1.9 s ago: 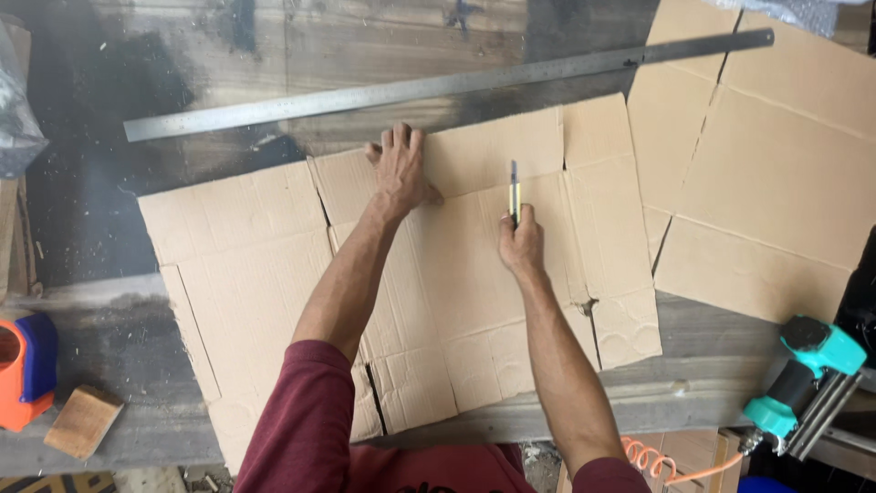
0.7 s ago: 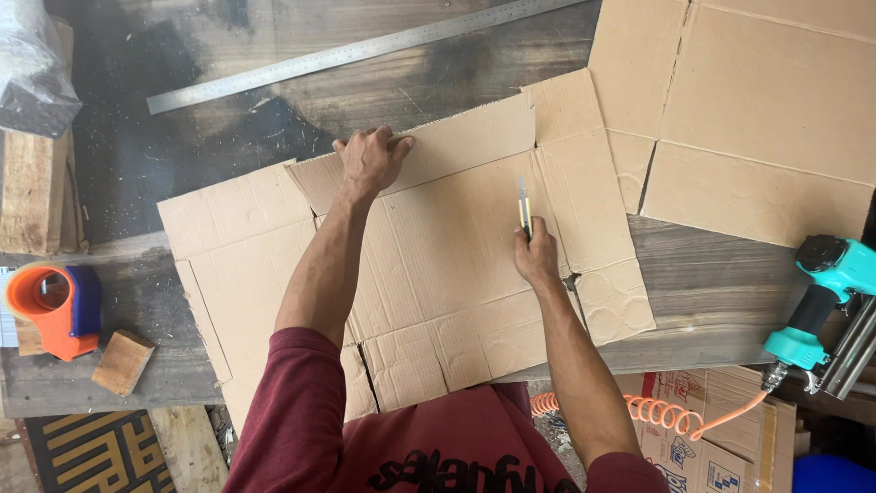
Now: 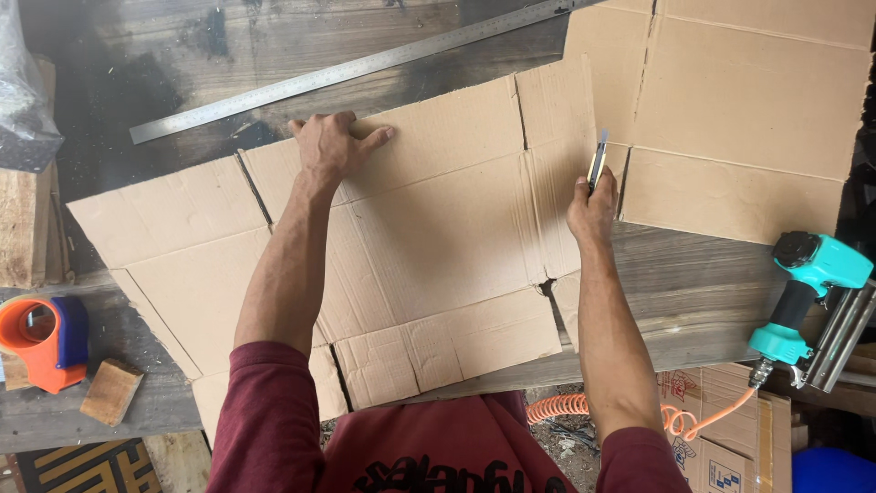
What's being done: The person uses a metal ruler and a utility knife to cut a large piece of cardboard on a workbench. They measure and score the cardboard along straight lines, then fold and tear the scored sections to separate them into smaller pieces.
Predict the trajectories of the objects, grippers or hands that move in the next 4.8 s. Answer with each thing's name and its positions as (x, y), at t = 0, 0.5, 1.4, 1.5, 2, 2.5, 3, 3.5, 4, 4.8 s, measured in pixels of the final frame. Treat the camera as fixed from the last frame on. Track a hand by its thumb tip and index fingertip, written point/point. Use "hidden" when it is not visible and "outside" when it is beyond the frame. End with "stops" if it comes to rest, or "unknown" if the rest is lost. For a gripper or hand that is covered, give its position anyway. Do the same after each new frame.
long metal ruler: (445, 40) (445, 40) (399, 51) (402, 56) (410, 62) (412, 67) (391, 121) (377, 185) (343, 185) (324, 187)
yellow utility knife: (597, 167) (597, 177) (476, 104) (461, 91) (412, 50) (427, 53) (298, 113) (238, 191) (241, 199) (241, 213)
left hand: (389, 133)/(357, 129) (412, 152)/(387, 127) (366, 76)/(368, 67) (367, 72)/(368, 68) (374, 84)/(367, 66) (349, 82)/(333, 78) (339, 139)/(326, 144) (347, 220)/(336, 202) (194, 218)/(171, 223) (185, 215)/(162, 219)
right hand: (583, 181)/(599, 169) (588, 190)/(597, 190) (477, 115)/(480, 111) (462, 103)/(465, 97) (409, 69)/(415, 43) (420, 66)/(434, 54) (291, 124)/(309, 113) (245, 207)/(257, 193) (250, 207)/(259, 197) (244, 212)/(240, 207)

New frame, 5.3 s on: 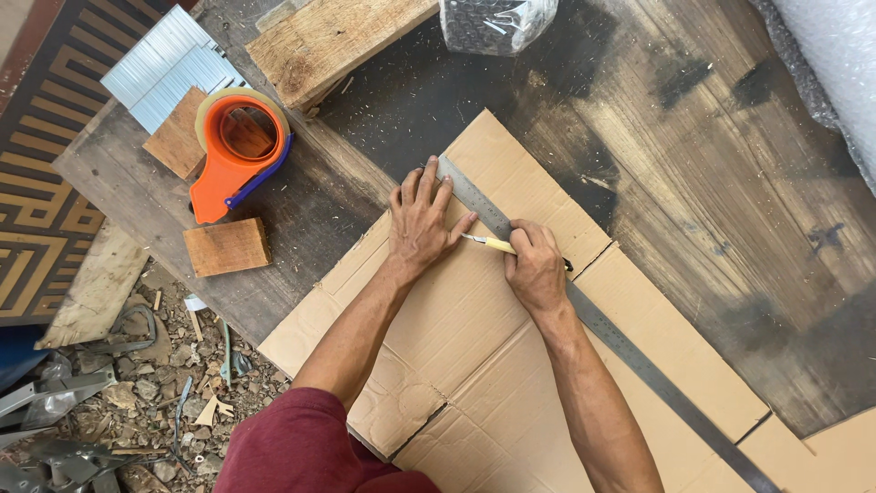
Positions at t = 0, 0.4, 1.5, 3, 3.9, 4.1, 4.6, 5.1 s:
long metal ruler: (610, 338) (614, 336) (620, 342) (689, 409) (698, 413) (699, 412) (695, 411) (650, 366)
yellow utility knife: (504, 246) (506, 246) (505, 246) outside outside outside (722, 439) (570, 277)
left hand: (477, 214)/(449, 180) (478, 212)/(451, 180) (479, 214)/(451, 183) (741, 484)/(754, 472) (751, 483)/(761, 473) (751, 485)/(765, 474) (631, 345)/(620, 314) (529, 240)/(473, 190)
right hand: (509, 246)/(513, 246) (510, 244)/(514, 246) (511, 243)/(515, 248) outside outside outside (714, 437)/(718, 423) (575, 293)/(569, 270)

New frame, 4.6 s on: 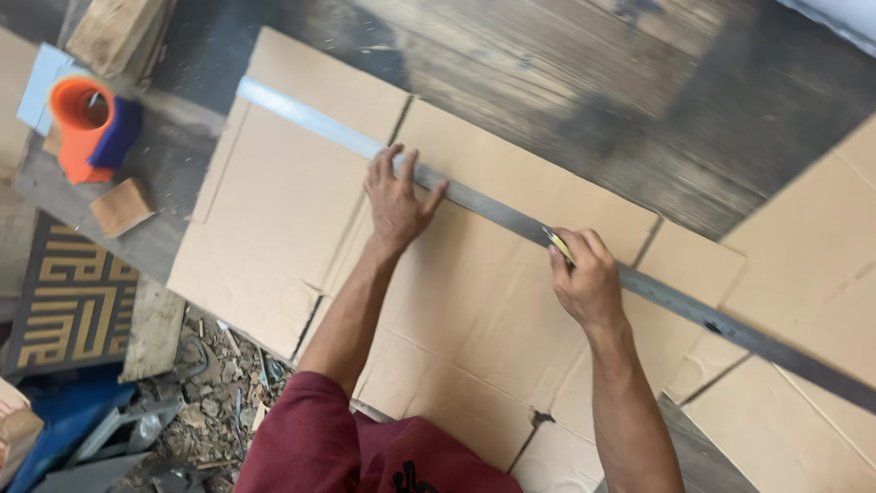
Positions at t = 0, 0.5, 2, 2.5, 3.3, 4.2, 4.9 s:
long metal ruler: (527, 227) (451, 189) (419, 173) (421, 176) (443, 183) (443, 183) (467, 190)
yellow utility knife: (561, 246) (347, 129) (274, 82) (271, 82) (303, 98) (333, 114) (376, 136)
left hand: (445, 183)/(416, 153) (318, 116)/(267, 94) (300, 126)/(266, 94) (302, 129)/(267, 93) (325, 126)/(278, 100) (321, 121)/(295, 108) (358, 139)/(326, 121)
right hand: (554, 248)/(551, 231) (356, 143)/(345, 123) (285, 92)/(276, 79) (283, 91)/(277, 85) (321, 121)/(314, 104) (349, 124)/(345, 120) (397, 146)/(389, 145)

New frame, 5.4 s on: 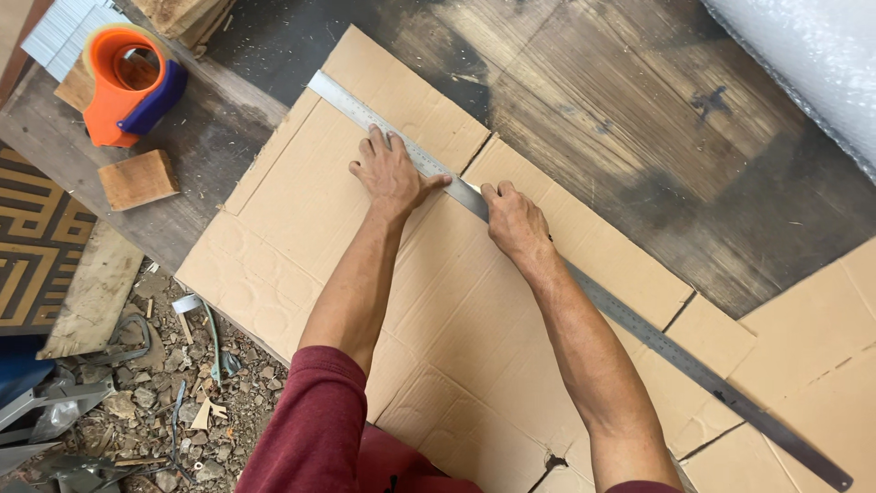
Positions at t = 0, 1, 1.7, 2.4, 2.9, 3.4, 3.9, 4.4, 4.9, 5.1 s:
long metal ruler: (537, 241) (544, 255) (551, 260) (555, 264) (558, 264) (558, 264) (563, 270) (569, 272) (575, 278) (574, 280)
yellow utility knife: (479, 190) (529, 229) (530, 230) (554, 248) (569, 259) (585, 271) (603, 287) (624, 305) (645, 323) (648, 326)
left hand: (454, 176)/(390, 134) (449, 177)/(410, 155) (489, 214)/(472, 208) (541, 251)/(479, 202) (555, 265)/(510, 231) (561, 270)/(532, 250) (589, 291)/(542, 253) (619, 322)/(572, 280) (630, 325)/(571, 278) (629, 326)/(569, 276)
right hand: (499, 207)/(487, 201) (550, 244)/(534, 235) (549, 247)/(536, 240) (577, 267)/(562, 258) (593, 276)/(577, 268) (608, 288)/(594, 282) (625, 304)/(610, 296) (645, 323)/(630, 316) (669, 343)/(651, 331) (670, 347)/(653, 333)

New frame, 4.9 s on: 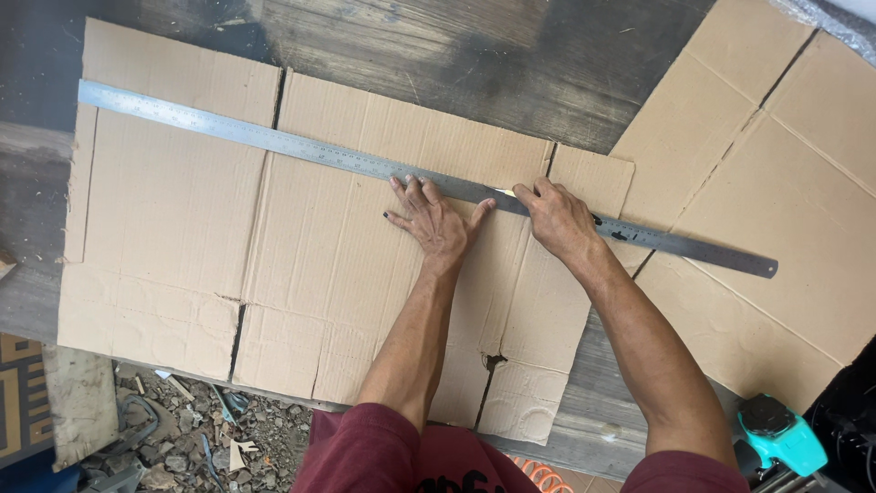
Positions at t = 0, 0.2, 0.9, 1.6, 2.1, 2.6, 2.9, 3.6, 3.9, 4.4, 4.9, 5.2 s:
yellow utility knife: (509, 193) (515, 195) (519, 194) (569, 209) (635, 236) (630, 243) (629, 243) (627, 242) (627, 244) (628, 242) (630, 234) (630, 234)
left hand: (495, 201)/(426, 181) (496, 203)/(426, 180) (496, 202)/(426, 180) (496, 202)/(426, 183) (493, 207)/(433, 174) (494, 206)/(435, 174) (496, 205)/(435, 174) (494, 205)/(435, 174) (494, 204)/(435, 175) (495, 205)/(434, 174) (490, 206)/(437, 174) (512, 222)/(498, 198)
right hand: (535, 202)/(520, 199) (540, 205)/(525, 200) (545, 203)/(527, 196) (595, 219)/(577, 211) (616, 241)/(639, 218) (615, 241)/(625, 221) stops

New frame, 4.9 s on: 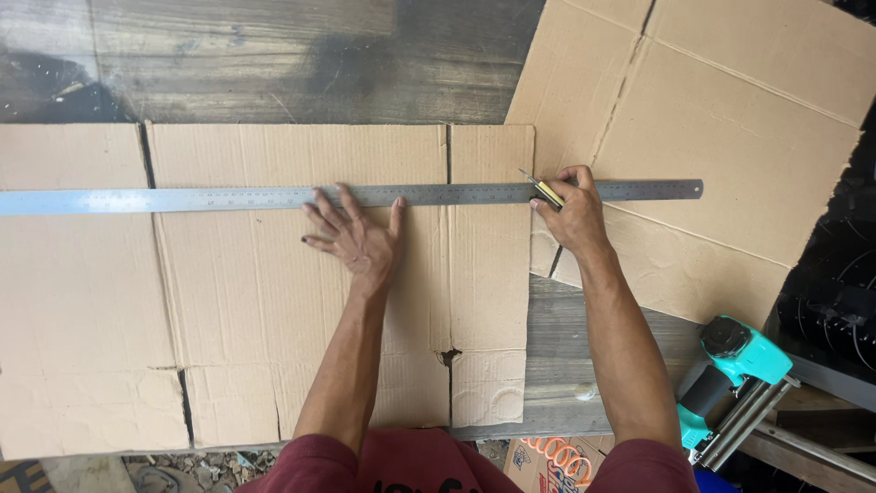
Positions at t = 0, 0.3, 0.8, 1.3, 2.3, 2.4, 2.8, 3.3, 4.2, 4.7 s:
long metal ruler: (322, 196) (327, 196) (342, 197) (348, 181) (167, 204) (161, 205) (150, 206) (175, 205) (309, 193) (324, 192)
yellow utility knife: (549, 193) (549, 193) (554, 192) (563, 180) outside (1, 188) (3, 184) outside (423, 200) (486, 212)
left hand: (402, 202)/(338, 184) (429, 213)/(408, 192) (365, 213)/(336, 193) (72, 217)/(19, 219) (13, 217)/outside (10, 218)/outside (2, 218)/outside (26, 218)/outside (332, 237)/(305, 205) (438, 243)/(422, 206)
right hand: (536, 204)/(539, 181) (535, 204)/(539, 183) (537, 205)/(549, 188) (549, 199)/(559, 170) (6, 210)/outside (7, 208)/(1, 189) (9, 204)/(4, 186) (8, 209)/outside (409, 203)/(412, 186) (489, 219)/(486, 197)

